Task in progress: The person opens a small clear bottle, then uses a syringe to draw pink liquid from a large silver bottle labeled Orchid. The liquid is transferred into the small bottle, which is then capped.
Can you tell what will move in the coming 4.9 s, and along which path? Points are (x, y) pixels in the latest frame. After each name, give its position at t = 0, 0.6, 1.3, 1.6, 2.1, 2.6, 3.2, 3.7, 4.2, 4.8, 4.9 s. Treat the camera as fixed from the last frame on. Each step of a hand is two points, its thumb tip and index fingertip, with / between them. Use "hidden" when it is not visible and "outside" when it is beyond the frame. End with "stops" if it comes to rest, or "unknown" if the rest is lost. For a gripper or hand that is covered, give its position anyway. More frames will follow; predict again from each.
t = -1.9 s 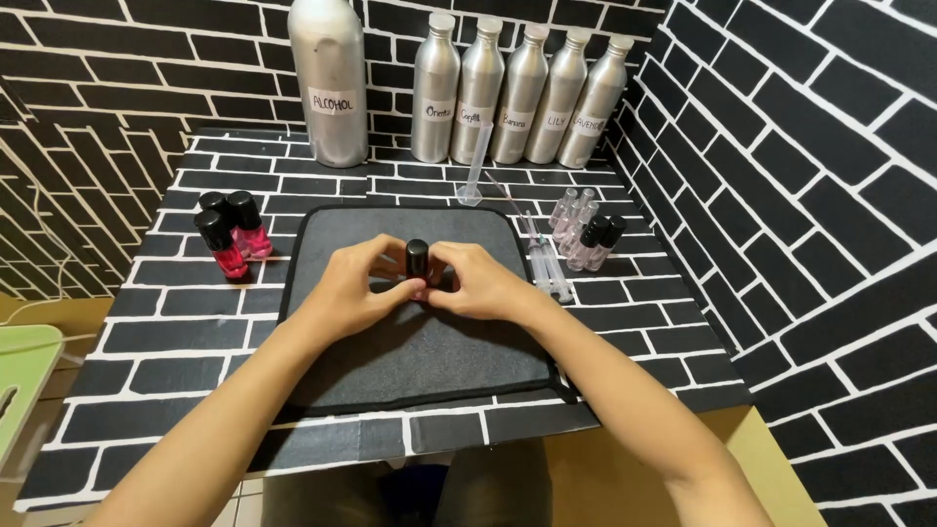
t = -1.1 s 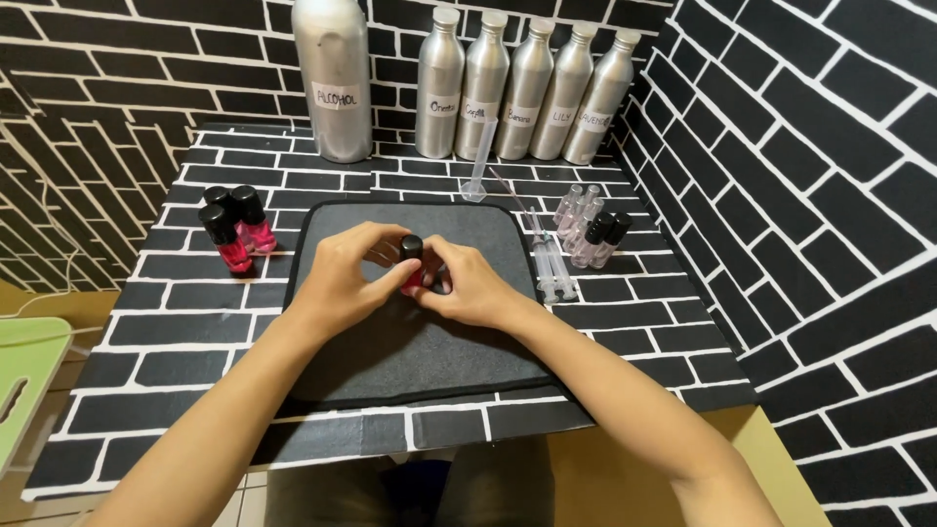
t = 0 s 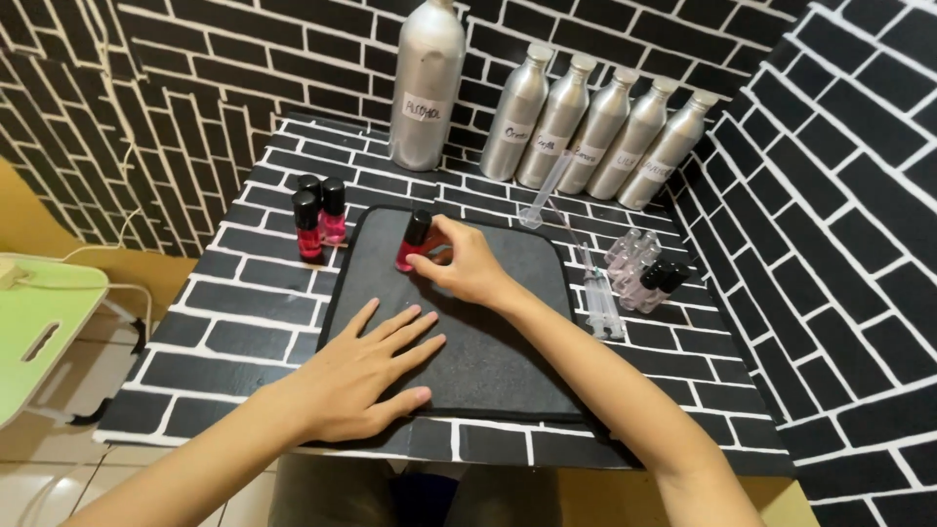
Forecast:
small red-filled bottle with black cap: (413, 242) (465, 245) (443, 246) (368, 243) (344, 237) (344, 236) (334, 226) stops
left hand: (430, 396)/(445, 337) (452, 379)/(453, 335) (447, 276)/(435, 247) (373, 271)/(361, 247) (350, 262)/(338, 238) (348, 265)/(322, 242) (344, 260)/(325, 264) (336, 253)/(318, 259) (375, 268)/(345, 272) (482, 330)/(476, 270) (482, 329)/(477, 270)
right hand: (407, 259)/(415, 245) (458, 261)/(465, 242) (472, 268)/(470, 244) (479, 264)/(476, 246) (482, 276)/(478, 263) (481, 282)/(476, 267) (479, 285)/(475, 269) (477, 286)/(475, 269) (487, 275)/(485, 259) (498, 319)/(491, 274) (496, 318)/(491, 275)

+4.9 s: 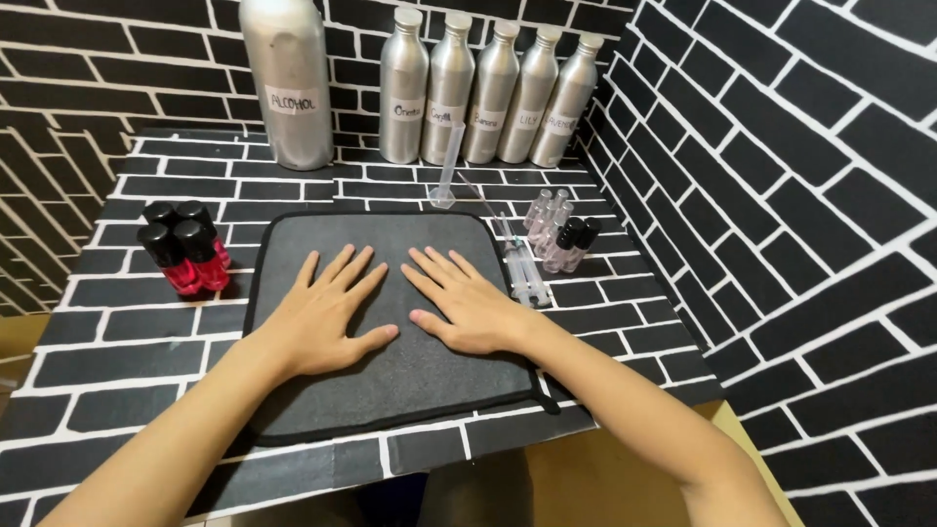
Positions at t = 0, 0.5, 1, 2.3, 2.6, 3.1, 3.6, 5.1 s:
small clear glass bottle: (555, 259) (555, 259) (555, 256) (377, 283) (360, 287) (363, 285) (365, 287) (350, 284)
black bottle cap: (567, 237) (570, 233) (573, 229) (388, 255) (385, 271) (384, 274) (389, 277) (436, 221)
left hand: (399, 332)/(385, 269) (395, 333)/(382, 273) (396, 329)/(379, 272) (387, 298)/(381, 273) (375, 296)/(376, 269) (372, 295)/(369, 277) (377, 300)/(373, 273) (365, 290)/(351, 265)
right hand: (412, 317)/(402, 271) (525, 181)/(525, 178) (563, 243)/(572, 224) (372, 268)/(378, 234) (385, 251)/(392, 266) (388, 255)/(378, 267) (390, 250)/(402, 276) (440, 233)/(432, 194)

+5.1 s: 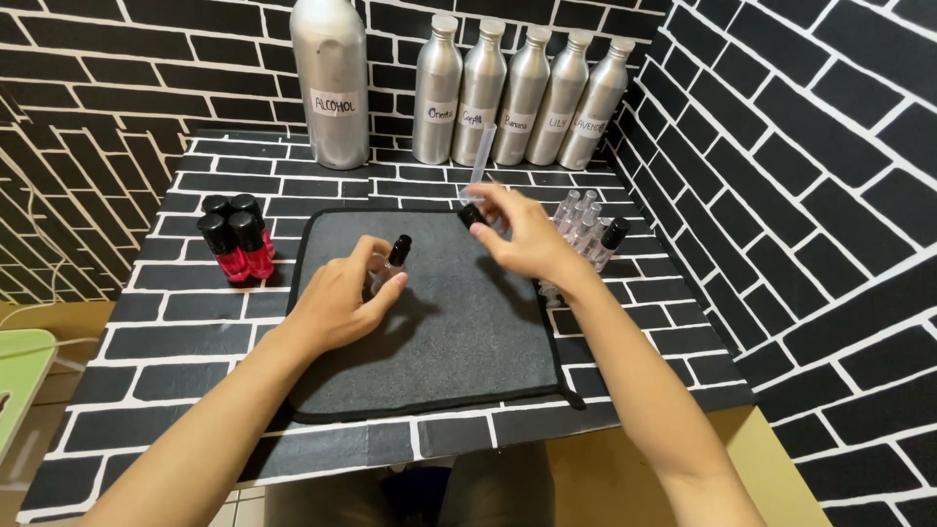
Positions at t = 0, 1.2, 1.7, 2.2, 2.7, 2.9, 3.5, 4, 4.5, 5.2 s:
black bottle cap: (470, 217) (448, 229) stops
black spray nozzle: (400, 250) (397, 245) (404, 247) (411, 248) (418, 250) (419, 260) (423, 263) (435, 256) (479, 223) hidden
right hand: (473, 229)/(466, 191) (451, 221)/(467, 172) (415, 254)/(418, 260) (415, 252)/(413, 260) (419, 267)/(416, 222) (422, 249)/(421, 262) (426, 258)/(423, 227) (425, 266)/(417, 249) (476, 237)/(465, 220) (479, 232)/(486, 201)

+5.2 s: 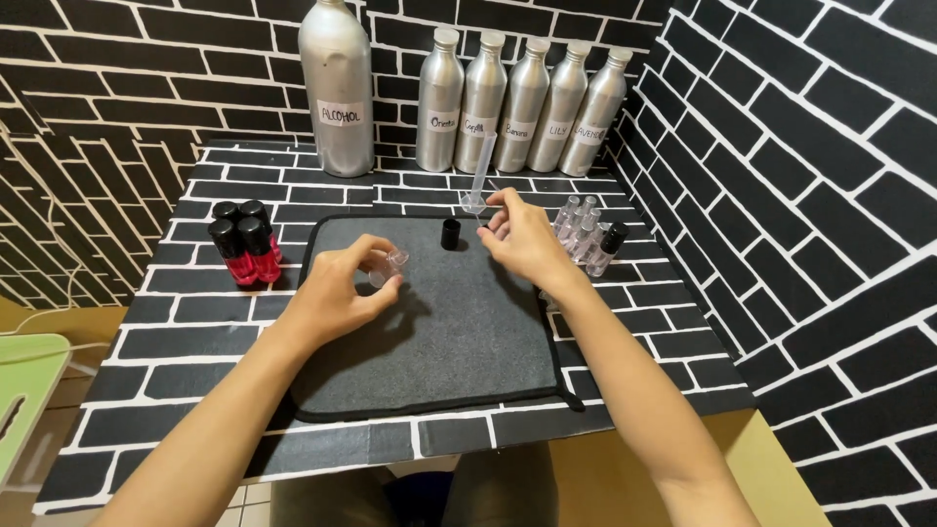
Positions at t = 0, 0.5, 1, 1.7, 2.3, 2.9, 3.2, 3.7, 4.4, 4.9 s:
small clear glass bottle: (387, 268) (391, 267) (424, 300) (427, 321) stops
silver bottle labeled Orchid: (441, 107) (441, 107) (441, 107) (441, 107) (441, 107) (441, 107) (435, 111) (430, 111) (423, 100) (461, 157)
white screw cap: (447, 37) (447, 37) (447, 37) (447, 37) (447, 37) (447, 37) (447, 41) (437, 44) (431, 32) (493, 63)
left hand: (402, 283)/(396, 255) (401, 284)/(389, 257) (433, 321)/(424, 295) (432, 345)/(424, 307) (391, 268)/(395, 270) (395, 300)/(395, 279) (395, 301)/(393, 281) (392, 299)/(389, 280) (393, 295)/(392, 276) (391, 282)/(389, 247)
right hand: (481, 237)/(488, 207) (473, 242)/(483, 221) (445, 269)/(443, 260) (439, 288)/(438, 279) (437, 277)/(434, 270) (424, 89)/(458, 45) (413, 94)/(459, 64) (410, 101)/(454, 69) (394, 95)/(443, 49) (438, 152)/(484, 108)

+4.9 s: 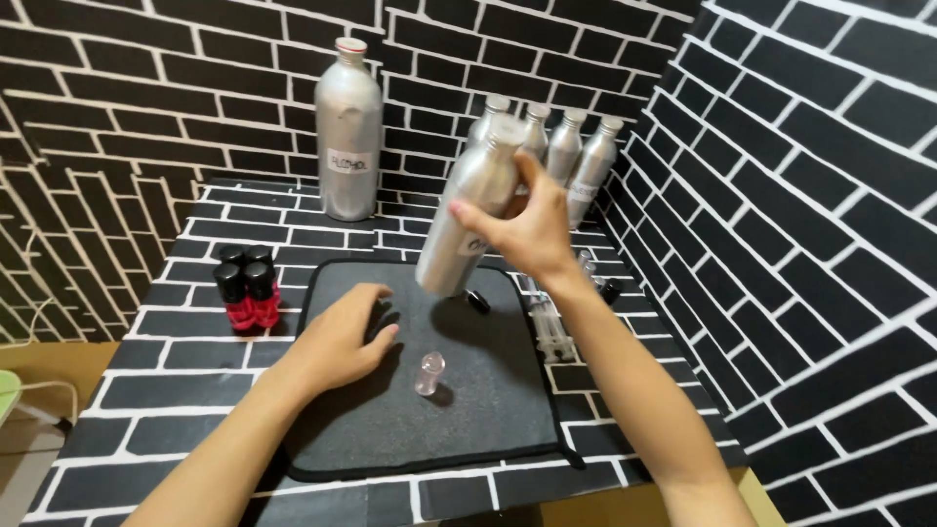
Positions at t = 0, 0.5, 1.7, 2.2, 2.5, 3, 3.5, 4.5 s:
silver bottle labeled Orchid: (468, 212) (423, 270) (382, 270) (386, 265) (383, 268) (399, 272) (406, 278) (406, 276)
white screw cap: (505, 130) (437, 196) (385, 192) (388, 188) (397, 196) (448, 231) (466, 241) (469, 232)
left hand: (392, 330)/(390, 294) (421, 330)/(396, 264) (395, 330)/(367, 267) (429, 304)/(386, 254) (418, 304)/(379, 259) (404, 324)/(381, 269) (409, 330)/(386, 273) (414, 326)/(390, 269)
right hand: (450, 208)/(493, 168) (410, 274)/(438, 223) (469, 328)/(469, 320) (469, 327)/(472, 321) (468, 329)/(470, 320) (486, 248)/(478, 235) (463, 235)/(461, 234) (466, 230)/(464, 211)

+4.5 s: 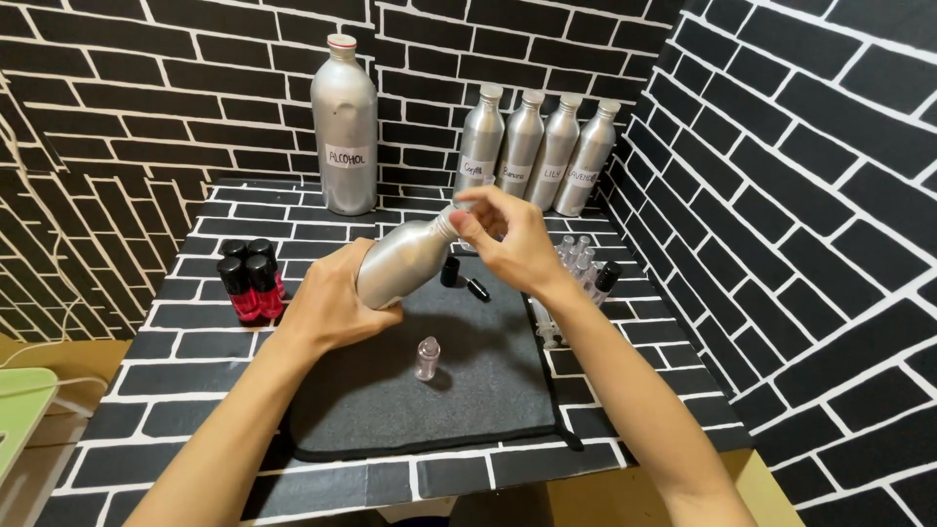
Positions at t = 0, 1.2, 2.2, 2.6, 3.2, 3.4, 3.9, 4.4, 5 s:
silver bottle labeled Orchid: (401, 263) (400, 262) (396, 261) (392, 256) (366, 250) (362, 251) stops
white screw cap: (458, 218) (456, 217) (467, 214) (472, 295) (452, 332) stops
clear plastic graduated cylinder: (484, 210) (484, 210) (484, 210) (484, 210) (484, 210) (484, 210) (477, 209) (492, 211) (453, 274)
left hand: (408, 312)/(384, 257) (406, 311)/(383, 258) (404, 309)/(382, 257) (400, 305)/(376, 255) (402, 282)/(359, 246) stops
right hand: (453, 216)/(453, 198) (449, 216)/(446, 202) (471, 229)/(466, 193) (472, 304)/(461, 277) (455, 352)/(446, 309) (477, 303)/(468, 278) (466, 221)/(484, 216) (476, 218)/(495, 224) (448, 285)/(459, 281)

